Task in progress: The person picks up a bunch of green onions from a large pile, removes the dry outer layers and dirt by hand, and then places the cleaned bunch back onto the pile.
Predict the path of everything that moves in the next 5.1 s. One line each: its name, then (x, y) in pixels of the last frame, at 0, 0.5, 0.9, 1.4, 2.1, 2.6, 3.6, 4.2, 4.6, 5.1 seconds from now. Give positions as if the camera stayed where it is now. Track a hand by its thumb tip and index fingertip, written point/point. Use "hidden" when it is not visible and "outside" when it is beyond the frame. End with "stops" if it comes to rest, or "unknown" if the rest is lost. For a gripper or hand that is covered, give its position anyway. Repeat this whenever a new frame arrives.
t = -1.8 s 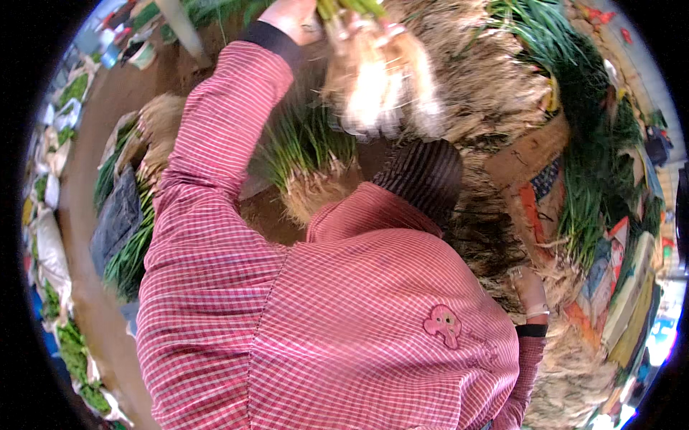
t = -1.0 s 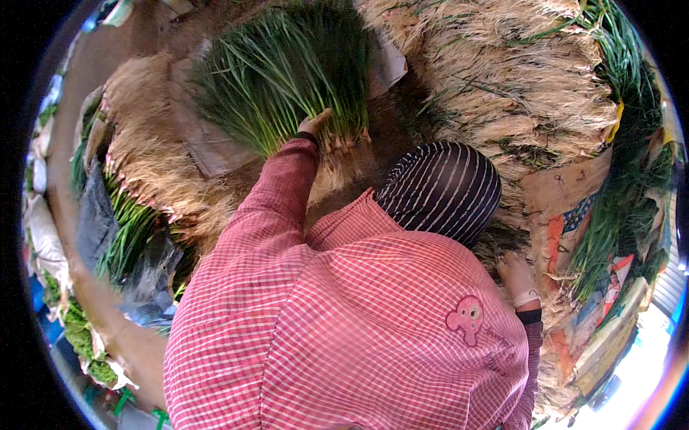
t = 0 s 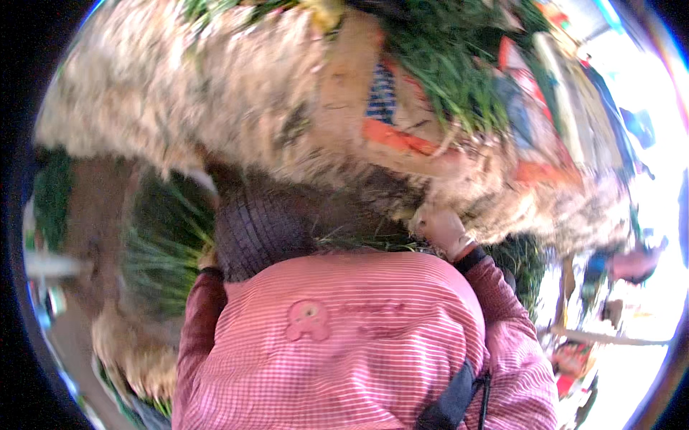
gathered bunch of green onions: hidden hidden (413, 139) (414, 152) (417, 151) (372, 125) (397, 140) (393, 141) (365, 114) (378, 130)
left hand: (221, 245)/(220, 236) (377, 121)/(385, 113) (409, 176)/(409, 168) (409, 185)/(413, 174) (409, 171)/(412, 179) (394, 142)/(398, 139) (399, 176)/(402, 183) (396, 167)/(399, 184) (373, 140)/(383, 132) (389, 156)/(393, 162)
right hand: (423, 222)/(428, 217) (439, 128)/(444, 130) (423, 168)/(423, 162) (425, 161)/(425, 157) (412, 157)/(401, 153) (448, 147)/(457, 152) (398, 155)/(406, 155) (421, 169)/(416, 173) (447, 156)/(450, 162) (415, 179)/(416, 174)

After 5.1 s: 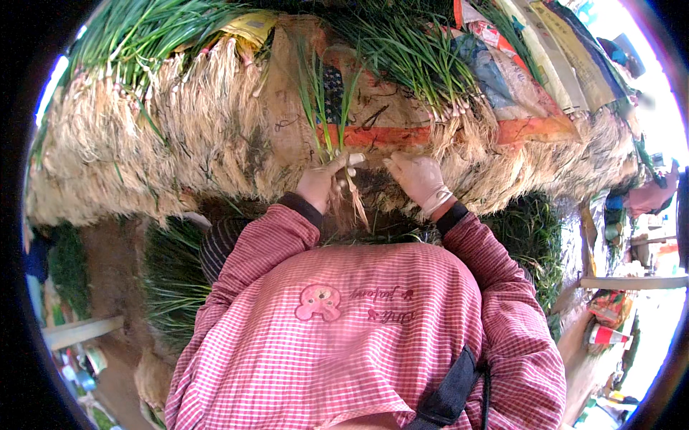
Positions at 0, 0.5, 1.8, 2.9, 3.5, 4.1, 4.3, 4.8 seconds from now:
gathered bunch of green onions: (328, 134) (345, 147) (327, 129) (322, 132) (319, 135) (327, 116) (323, 120) (302, 117)
left hand: (347, 157)/(355, 160) (367, 174)/(378, 166) (340, 159)/(348, 160) (333, 151)/(344, 153) (348, 164)/(348, 162) (342, 147)/(347, 150) (337, 145)/(350, 150) (322, 126)/(335, 112)
right hand: (380, 171)/(381, 165) (383, 153)/(367, 154) (383, 136)/(383, 139) (351, 139)/(354, 141) (342, 136)/(352, 137) (341, 119)/(348, 122) (377, 108)/(367, 118) (383, 167)/(387, 160)

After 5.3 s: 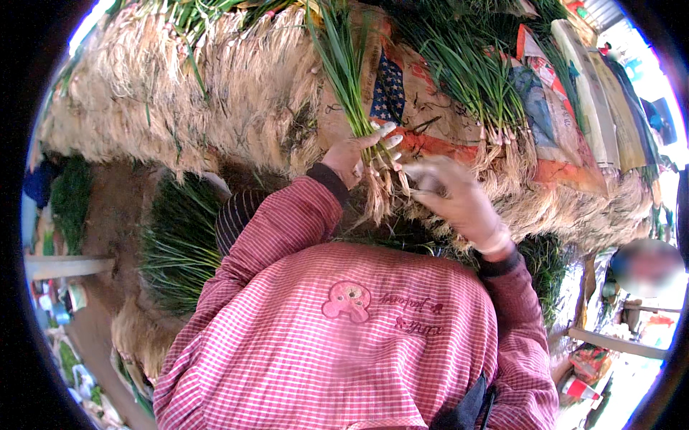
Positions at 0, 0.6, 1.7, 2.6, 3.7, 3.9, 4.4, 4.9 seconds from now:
gathered bunch of green onions: (357, 113) (365, 117) (377, 137) (381, 115) (358, 119) (365, 120) (376, 118) (363, 107)
left hand: (379, 132)/(390, 128) (379, 136)/(393, 129) (396, 164)/(396, 168) (400, 149)/(408, 157) (377, 155)/(386, 158) (390, 161)/(396, 173) (388, 162)/(391, 171) (385, 129)/(394, 119)
right hand: (423, 190)/(421, 182) (384, 183)/(384, 165) (404, 136)/(402, 137) (411, 175)/(415, 173) (405, 176)/(394, 172) (385, 156)/(377, 156) (439, 151)/(432, 153) (427, 188)/(417, 193)

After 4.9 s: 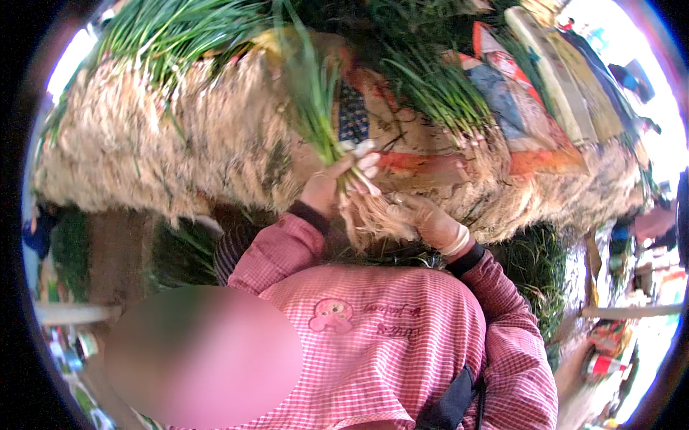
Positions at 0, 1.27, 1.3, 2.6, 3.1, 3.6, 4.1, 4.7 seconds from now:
gathered bunch of green onions: (325, 140) (275, 137) (279, 135) (307, 157) (307, 160) (308, 164) (302, 165) (298, 159)
loose handful of untrimmed green onions: (450, 102) (487, 73) (488, 78) (479, 95) stops
left hand: (348, 157)/(357, 146) (299, 153)/(304, 153) (301, 153)/(306, 155) (331, 176)/(344, 175) (336, 180)/(344, 171) (332, 189)/(339, 188) (320, 180)/(330, 171) (321, 182)/(325, 178)
right hand: (397, 206)/(389, 212) (521, 101)/(512, 90) (519, 104)/(511, 93) (417, 210)/(418, 205) (349, 200)/(361, 197) (334, 156)/(331, 161) (379, 217)/(375, 206) (397, 204)/(395, 191)

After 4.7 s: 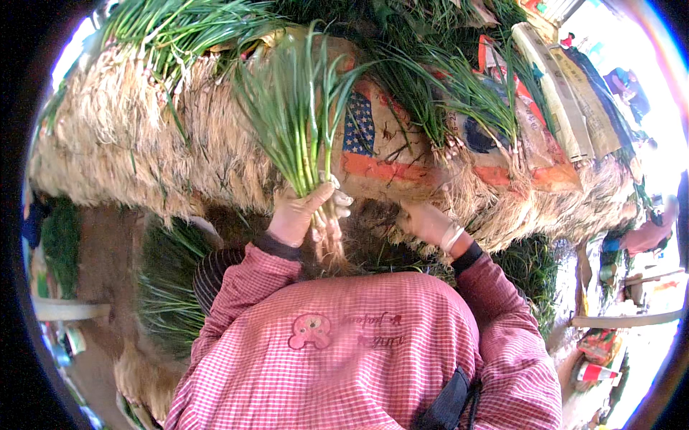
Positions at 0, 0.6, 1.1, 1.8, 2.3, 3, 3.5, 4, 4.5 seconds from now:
gathered bunch of green onions: (307, 161) (289, 155) (317, 170) (316, 170) (317, 167) (295, 163) (313, 164) (331, 173) (315, 172)
left hand: (329, 186)/(333, 183) (316, 173)/(324, 165) (351, 202)/(346, 194) (346, 198)/(348, 194) (342, 187)/(354, 187) (322, 178)/(331, 179) (345, 194)/(346, 187) (357, 207)/(357, 201) (336, 191)/(343, 187)
right hand: (400, 212)/(398, 199) (434, 128)/(433, 134) (351, 173)/(361, 162) (389, 183)/(398, 179) (392, 181)/(396, 172) (408, 206)/(414, 196) (359, 221)/(357, 211) (356, 179)/(360, 174) (415, 181)/(415, 176)

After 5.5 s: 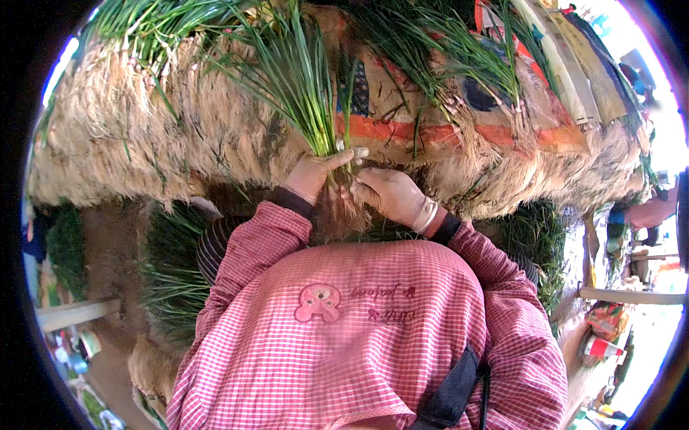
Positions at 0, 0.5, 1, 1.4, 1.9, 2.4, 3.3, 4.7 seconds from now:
gathered bunch of green onions: (318, 127) (333, 137) (326, 132) (340, 126) (310, 114) (314, 110) (326, 127) (336, 134)
small clump of untrimmed green onions: (422, 70) (422, 70) (422, 70) (422, 70) (422, 70) (437, 68) (447, 73) (447, 73)
left hand: (346, 153)/(347, 145) (362, 164)/(364, 155) (357, 153)/(361, 150) (375, 152)/(376, 153) (340, 131)/(340, 125) (322, 134)/(347, 130) (351, 146)/(360, 135) (362, 163)/(370, 155)
right hand: (359, 189)/(365, 183) (371, 151)/(374, 144) (399, 162)/(394, 151) (376, 182)/(373, 183) (449, 200)/(451, 192) (449, 97)/(449, 88) (415, 143)/(405, 142) (397, 190)/(395, 180)

